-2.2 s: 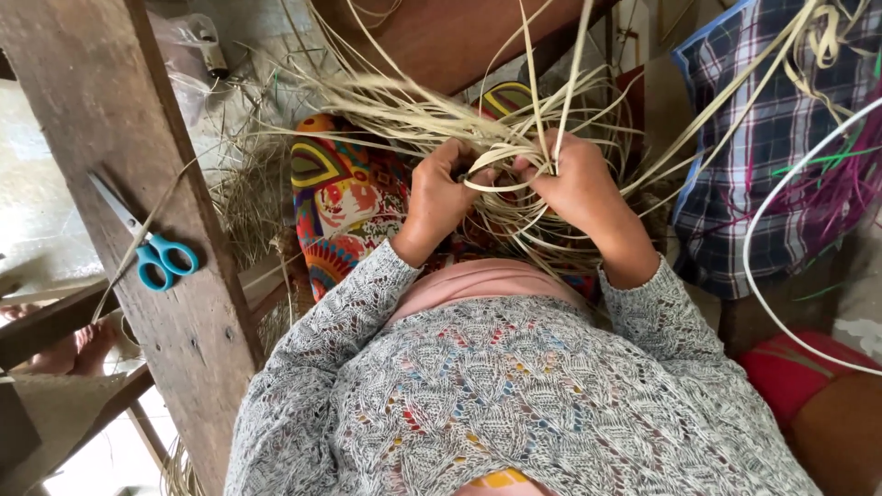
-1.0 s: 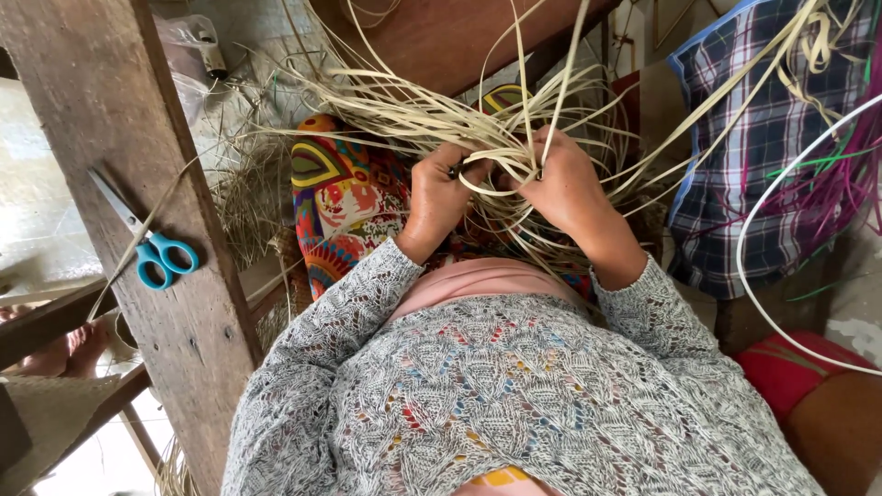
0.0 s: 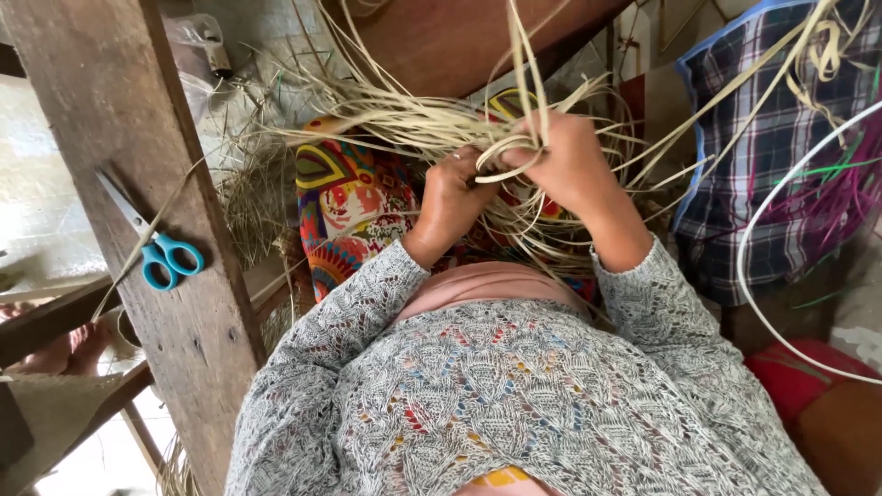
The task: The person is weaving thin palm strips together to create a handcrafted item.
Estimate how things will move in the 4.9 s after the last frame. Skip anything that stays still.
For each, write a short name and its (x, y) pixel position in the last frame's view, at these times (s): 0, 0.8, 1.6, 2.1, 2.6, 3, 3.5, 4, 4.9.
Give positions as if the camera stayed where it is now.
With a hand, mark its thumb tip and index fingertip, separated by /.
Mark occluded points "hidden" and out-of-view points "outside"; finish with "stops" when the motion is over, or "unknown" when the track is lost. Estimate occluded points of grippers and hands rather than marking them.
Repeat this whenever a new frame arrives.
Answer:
palm strip weaving with long loose ends: (499, 152) (506, 161) (512, 168) (511, 167) (508, 167) (508, 161) (498, 155) (494, 148) (498, 161)
left hand: (502, 176)/(500, 174) (503, 167)/(488, 157) (496, 170)/(500, 158) (501, 161)/(494, 151) (493, 159)/(490, 152) (503, 163)/(498, 158) (498, 165)/(483, 142) (496, 175)/(466, 144) (495, 161)/(482, 147)
right hand: (500, 159)/(513, 143) (514, 189)/(530, 176) (521, 181)/(530, 178) (510, 177)/(524, 177) (515, 207)/(531, 202) (511, 182)/(514, 179) (499, 155)/(508, 141) (466, 144)/(490, 121) (517, 193)/(520, 182)

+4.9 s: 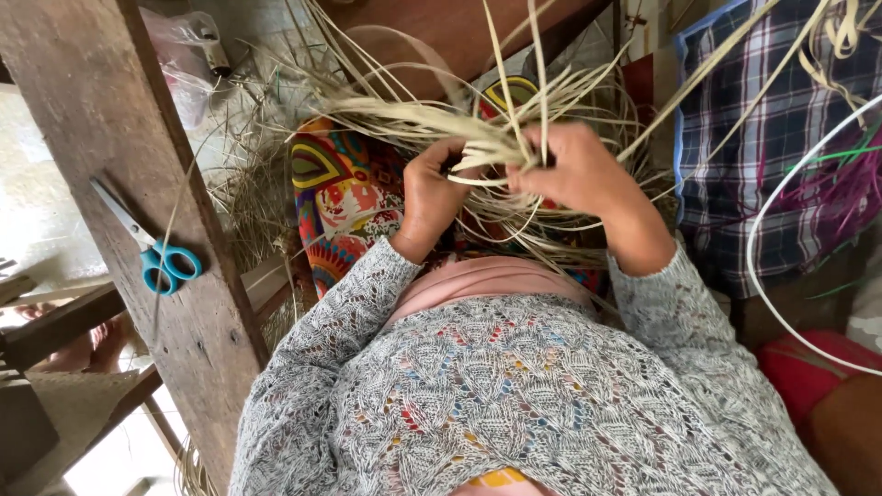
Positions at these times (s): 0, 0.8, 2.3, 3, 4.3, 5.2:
palm strip weaving with long loose ends: (491, 154) (490, 164) (500, 155) (500, 159) (472, 140) (447, 151)
left hand: (488, 155)/(475, 140) (484, 156)/(479, 148) (490, 153)/(488, 145) (490, 166)/(486, 150) (475, 129)/(475, 115) (380, 46)/outside
right hand: (510, 187)/(513, 176) (500, 209)/(504, 193) (504, 173)/(512, 159) (499, 196)/(506, 178) (523, 160)/(636, 58) (499, 227)/(508, 203)

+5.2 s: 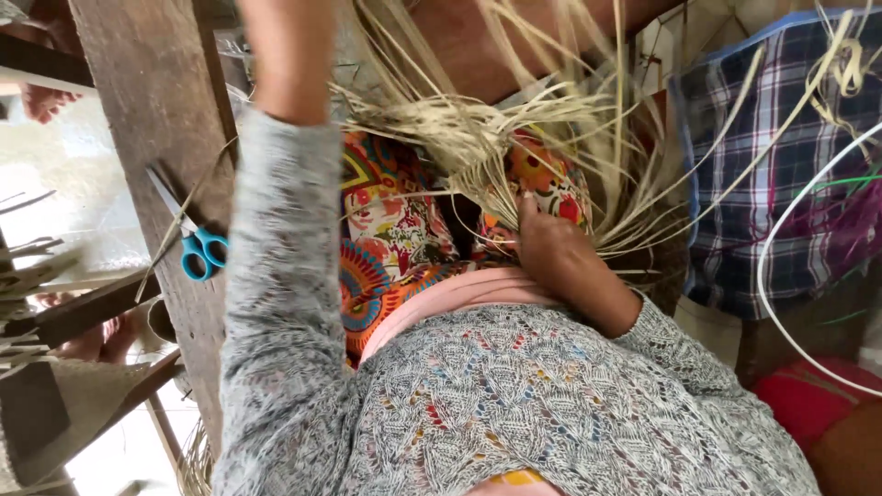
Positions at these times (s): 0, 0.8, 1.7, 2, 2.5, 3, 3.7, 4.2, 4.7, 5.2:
palm strip weaving with long loose ends: (475, 165) (488, 156) (495, 141) (483, 131) (505, 153) (504, 146) (523, 150) (547, 153) (520, 154) (554, 157)
left hand: (426, 66)/(423, 25) (498, 148)/(485, 146) (501, 112)/(486, 109) (463, 89)/(461, 103) (521, 153)/(506, 151) (530, 166)/(514, 141) (551, 170)/(540, 128) (545, 161)/(534, 101) (416, 161)/(409, 160) (446, 168)/(450, 189)
right hand: (517, 242)/(527, 220) (513, 246)/(530, 223) (626, 151)/(614, 147) (536, 204)/(533, 130) (592, 210)/(576, 168) (528, 156)/(523, 149) (515, 157)/(541, 162) (383, 108)/(346, 71) (527, 200)/(531, 135) (590, 194)/(591, 159)

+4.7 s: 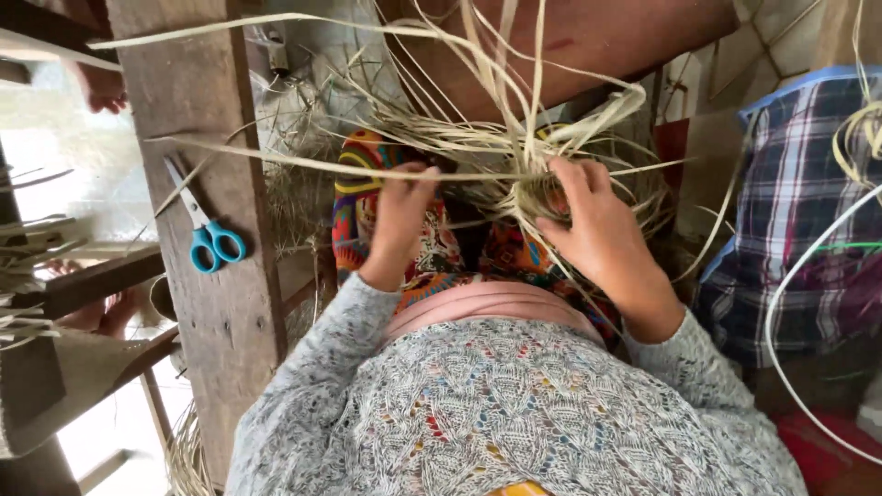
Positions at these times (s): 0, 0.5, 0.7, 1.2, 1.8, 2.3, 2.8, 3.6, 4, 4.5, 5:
palm strip weaving with long loose ends: (540, 179) (574, 185) (574, 193) (562, 206) (571, 152) (558, 129) (545, 130) (551, 147) (547, 143) (547, 148) (557, 148)
left hand: (433, 172)/(425, 169) (462, 183)/(464, 201) (466, 156)/(477, 162) (453, 167)/(434, 127) (491, 40)/outside (585, 186)/(611, 183) (550, 136)/(548, 141) (558, 175)/(557, 177) (540, 163)/(544, 166) (509, 151)/(519, 152) unknown
right hand: (542, 226)/(553, 162) (606, 226)/(611, 192) (602, 236)/(604, 206) (608, 253)/(604, 226) (583, 220)/(596, 181) (551, 185)/(558, 175) (559, 188)/(559, 168) (571, 161)/(566, 136) (564, 156)/(560, 125) (561, 168)/(564, 165) (571, 167)/(579, 167)

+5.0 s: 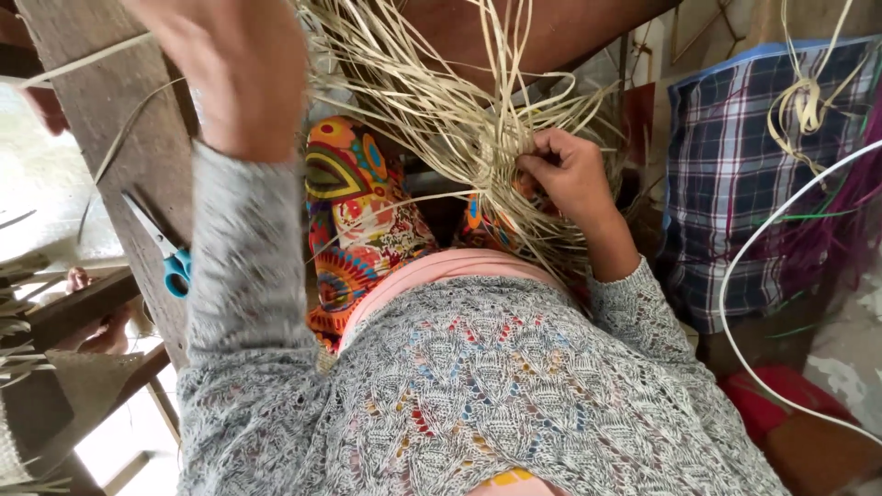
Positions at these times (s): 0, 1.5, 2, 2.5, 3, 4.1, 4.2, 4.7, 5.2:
palm strip weaving with long loose ends: (502, 145) (502, 159) (496, 151) (498, 140) (494, 143) (490, 141) stops
right hand: (518, 162)/(525, 163) (506, 182)/(510, 173) (497, 165)/(507, 158) (554, 25)/(540, 56) (513, 138)/(499, 114) (512, 136)/(505, 123) (506, 145)/(500, 131) (497, 149)/(501, 150) (498, 157)/(537, 152)

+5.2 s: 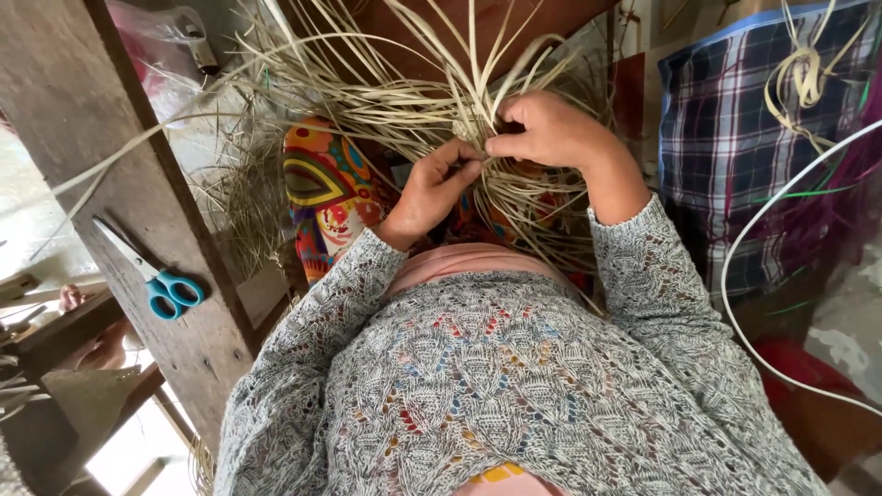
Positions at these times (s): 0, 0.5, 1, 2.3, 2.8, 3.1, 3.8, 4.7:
palm strip weaving with long loose ends: (474, 130) (481, 136) (488, 132) (503, 138) (507, 136) (498, 143) stops
left hand: (480, 163)/(482, 168) (466, 169)/(475, 168) (489, 175)/(492, 177) (490, 157)/(477, 162) (505, 170)/(505, 168) (509, 167)/(508, 165) (505, 168)/(507, 162) (504, 169)/(511, 156)
right hand: (486, 150)/(527, 142) (488, 165)/(493, 155) (494, 146)/(495, 133) (526, 136)/(530, 135) (531, 138)/(538, 131) (508, 169)/(513, 161) (520, 209)/(523, 203) (525, 194)/(523, 190)

